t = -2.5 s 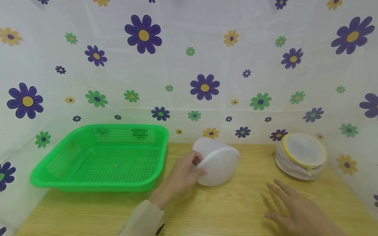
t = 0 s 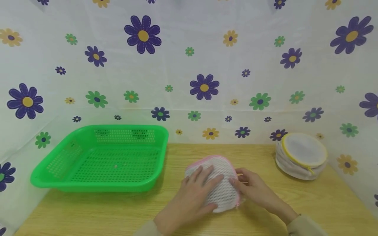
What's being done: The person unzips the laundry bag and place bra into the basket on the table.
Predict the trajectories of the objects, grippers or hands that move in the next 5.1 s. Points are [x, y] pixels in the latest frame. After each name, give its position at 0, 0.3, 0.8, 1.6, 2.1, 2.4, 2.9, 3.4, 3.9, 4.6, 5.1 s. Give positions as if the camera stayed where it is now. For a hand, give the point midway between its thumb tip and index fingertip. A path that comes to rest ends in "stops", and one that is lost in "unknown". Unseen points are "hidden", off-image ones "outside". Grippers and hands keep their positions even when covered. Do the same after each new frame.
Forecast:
right hand: [221, 172] [222, 174] [227, 187] [226, 198] [228, 205] [231, 204] [234, 203] [233, 200] [234, 197] [234, 195] [233, 194]

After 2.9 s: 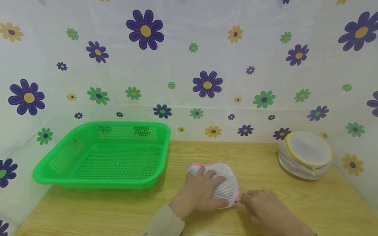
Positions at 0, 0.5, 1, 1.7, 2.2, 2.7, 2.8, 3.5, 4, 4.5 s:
right hand: [236, 202] [235, 199] [236, 196] [236, 194] [235, 193] [233, 194] stops

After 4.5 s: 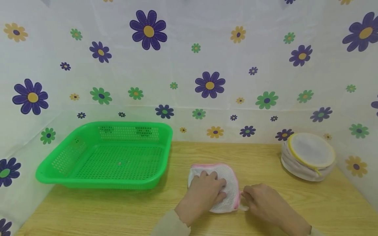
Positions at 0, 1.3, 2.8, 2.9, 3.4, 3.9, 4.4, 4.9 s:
right hand: [235, 193] [237, 190] [236, 186] [235, 186] [234, 183] stops

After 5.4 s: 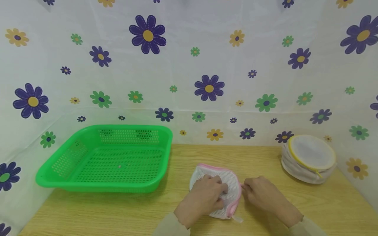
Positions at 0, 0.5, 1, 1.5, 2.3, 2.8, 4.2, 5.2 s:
left hand: [214, 193] [214, 194] [215, 195] [216, 196] [214, 204] [214, 193] [211, 184] [211, 184]
right hand: [235, 185] [235, 185] [236, 185] [237, 185] [237, 186] [234, 194] [231, 200] [230, 195]

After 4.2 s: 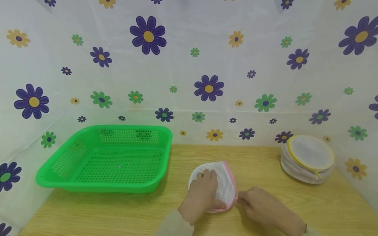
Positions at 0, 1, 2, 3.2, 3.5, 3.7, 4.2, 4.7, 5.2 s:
right hand: [231, 200] [230, 195] [231, 192] [231, 192] [231, 191] [231, 190] [232, 189] [231, 187] [231, 185]

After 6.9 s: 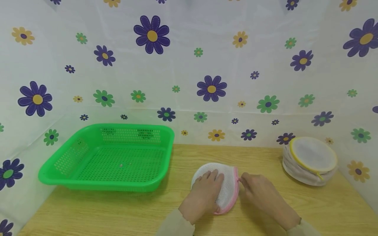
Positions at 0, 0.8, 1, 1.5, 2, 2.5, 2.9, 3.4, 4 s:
right hand: [232, 178] [231, 175] [231, 174] [231, 173] [232, 170] [232, 169] [231, 168] stops

